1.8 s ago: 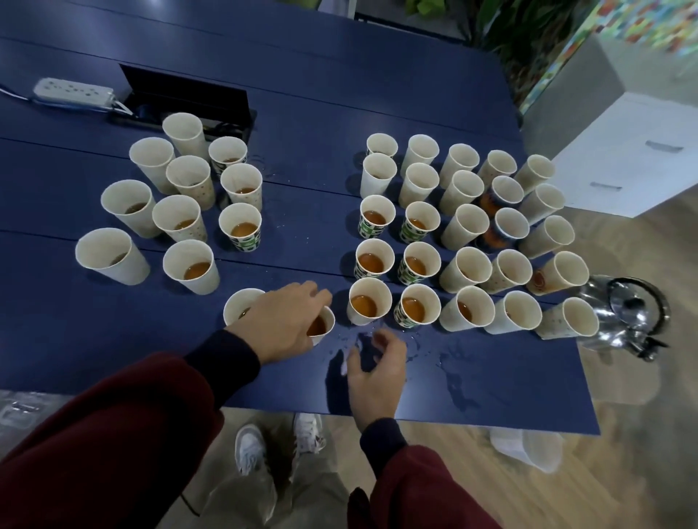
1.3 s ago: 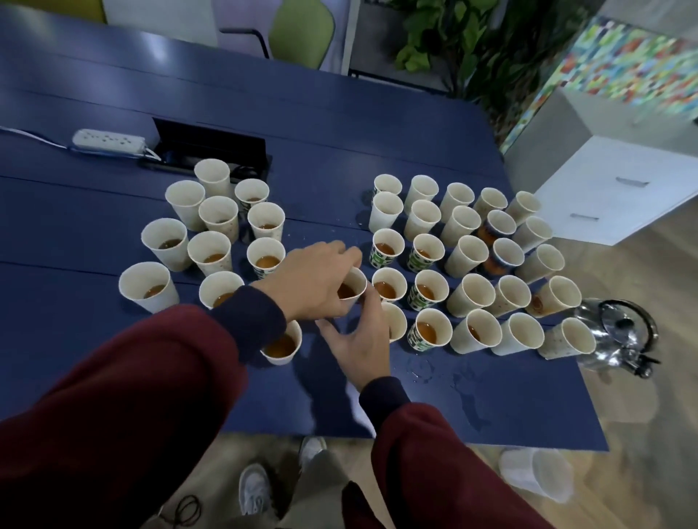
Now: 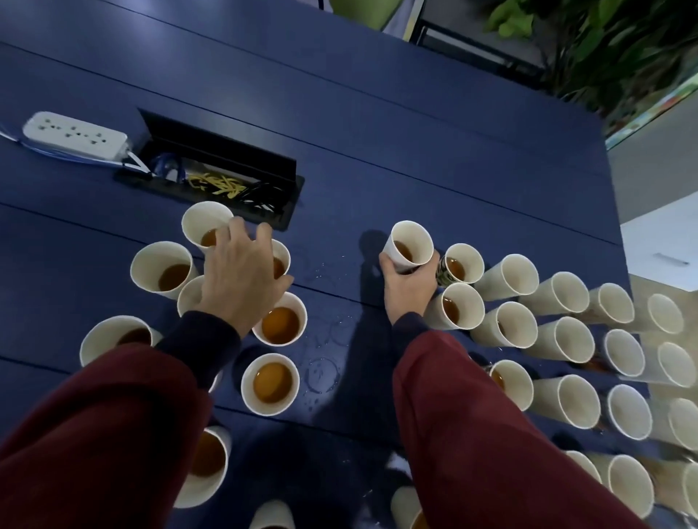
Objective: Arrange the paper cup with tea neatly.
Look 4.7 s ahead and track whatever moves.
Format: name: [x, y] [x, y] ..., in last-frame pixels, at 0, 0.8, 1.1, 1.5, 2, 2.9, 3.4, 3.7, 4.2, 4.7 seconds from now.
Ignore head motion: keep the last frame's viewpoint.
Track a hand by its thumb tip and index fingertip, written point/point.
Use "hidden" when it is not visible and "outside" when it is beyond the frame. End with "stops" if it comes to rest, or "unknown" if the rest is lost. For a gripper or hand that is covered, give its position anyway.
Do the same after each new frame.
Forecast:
green patterned paper cup: [276, 260] [323, 246] [367, 285] [391, 287] [393, 293] [403, 305] [394, 292] [402, 295] stops
speckled paper cup with tea: [280, 320] [280, 320] [280, 320] [280, 320] [293, 310] [377, 340] [387, 345] stops
green patterned paper cup: [270, 384] [270, 384] [270, 384] [270, 384] [270, 384] [270, 384] [270, 384] [270, 384] [270, 384] [323, 415]
left hand: [294, 276]/[264, 239] [334, 270]/[319, 222] [386, 315]/[371, 252] [325, 333]/[296, 285] [314, 322]/[297, 288] [379, 349]/[345, 284] [378, 294]/[387, 290] [386, 293]/[391, 284] [321, 366]/[288, 329] [339, 454]/[322, 407]
right hand: [383, 254]/[412, 249] [353, 294]/[388, 272] [336, 302]/[363, 277] [362, 299]/[392, 289] [367, 306]/[397, 294] [349, 357]/[378, 339] [362, 358]/[388, 349] [366, 363]/[393, 349] [352, 382]/[380, 375] [302, 462]/[337, 397]

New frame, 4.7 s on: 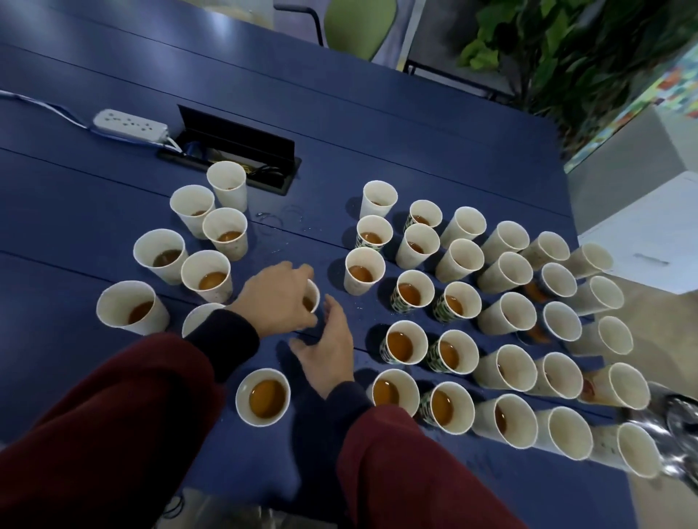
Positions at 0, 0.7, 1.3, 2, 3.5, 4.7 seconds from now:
green patterned paper cup: [305, 297] [351, 313] [347, 326] [354, 319] stops
speckled paper cup with tea: [207, 276] [207, 276] [210, 269] [289, 345] [329, 383] [310, 374]
white paper cup with tea: [263, 397] [263, 397] [263, 397] [263, 397] [259, 379] [294, 198]
left hand: [316, 320]/[305, 291] [242, 286]/[212, 252] [226, 280]/[199, 262] [291, 377]/[298, 309] [265, 401]/[261, 358] [249, 177]/[228, 156]
right hand: [290, 339]/[318, 297] [321, 324]/[351, 321] [323, 342]/[353, 328] [253, 388]/[308, 343] [294, 409]/[350, 372] [274, 208]/[298, 191]

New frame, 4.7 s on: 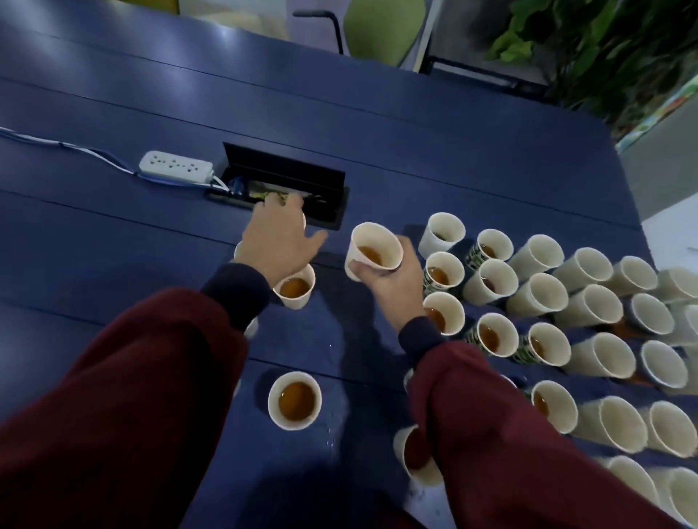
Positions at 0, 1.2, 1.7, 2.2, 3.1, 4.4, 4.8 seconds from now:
white paper cup with tea: [373, 251] [388, 217] [388, 217] [390, 221] stops
white paper cup with tea: [290, 221] [316, 213] [380, 250] [385, 259] stops
speckled paper cup with tea: [294, 286] [294, 286] [294, 286] [294, 286] [294, 286] [365, 300] [380, 295]
left hand: [324, 232]/[298, 207] [324, 228]/[325, 198] [404, 241]/[389, 208] [391, 242]/[393, 206] [346, 239]/[333, 217] [383, 295]/[371, 261] [289, 262]/[258, 231]
right hand: [352, 263]/[377, 244] [365, 260]/[388, 255] [353, 265]/[378, 247] [364, 267]/[388, 252] [365, 294]/[395, 272] [338, 317]/[366, 300] [356, 309]/[384, 298]

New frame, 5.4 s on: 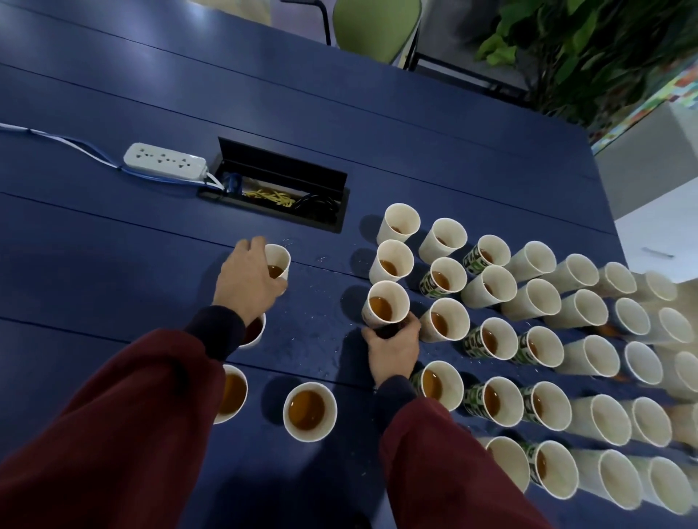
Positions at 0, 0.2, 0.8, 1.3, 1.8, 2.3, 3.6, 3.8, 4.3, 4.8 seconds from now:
white paper cup with tea: [272, 264] [297, 272] [382, 353] [393, 382] [386, 379] [377, 368] stops
white paper cup with tea: [310, 411] [310, 411] [310, 411] [310, 411] [310, 411] [314, 405] [344, 440] [367, 431] [368, 439] [364, 449]
left hand: [280, 281]/[264, 250] [305, 290]/[294, 249] [404, 317]/[387, 287] [384, 321]/[384, 317] [371, 319]/[350, 328] [334, 426]/[311, 385] [349, 472]/[330, 427] [317, 423]/[301, 384] [248, 388]/[220, 359] [246, 366]/[220, 325]
right hand: [362, 329]/[397, 315] [360, 337]/[378, 337] [349, 362]/[374, 343] [361, 391]/[386, 376] [356, 386]/[382, 373] [355, 379]/[382, 364] [320, 457]/[349, 431] [338, 451]/[367, 436] [335, 464]/[377, 434] [324, 438]/[360, 406]

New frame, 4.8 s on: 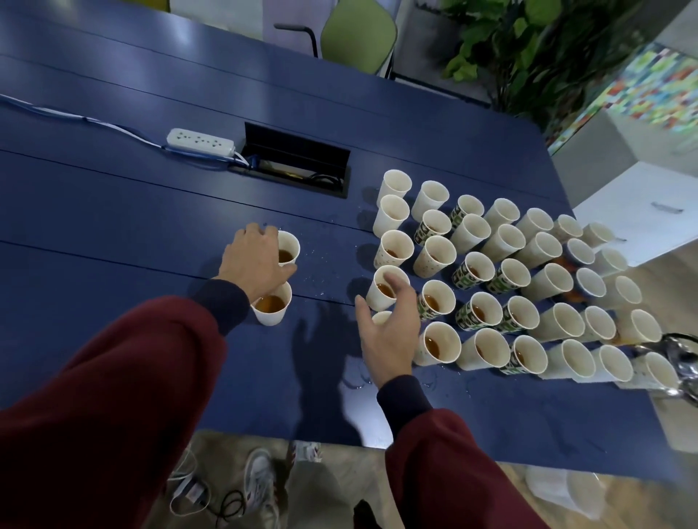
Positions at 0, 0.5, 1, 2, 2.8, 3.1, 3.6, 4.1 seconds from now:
white paper cup with tea: [284, 249] [283, 256] [338, 227] [351, 207] stops
white paper cup with tea: [270, 302] [270, 302] [270, 302] [270, 302] [270, 294] [263, 297] [332, 243] [355, 234]
left hand: [293, 265]/[270, 239] [288, 265]/[287, 237] [346, 229]/[342, 210] [303, 245]/[283, 224] [223, 292]/[241, 280] [266, 328]/[265, 294] [337, 262]/[332, 240] [362, 250]/[357, 229]
right hand: [360, 297]/[383, 276] [310, 281]/[328, 244] [327, 239]/[340, 209] [343, 211]/[363, 193] [260, 316]/[269, 261] [253, 309]/[263, 284] [314, 250]/[334, 220] [360, 236]/[367, 212]

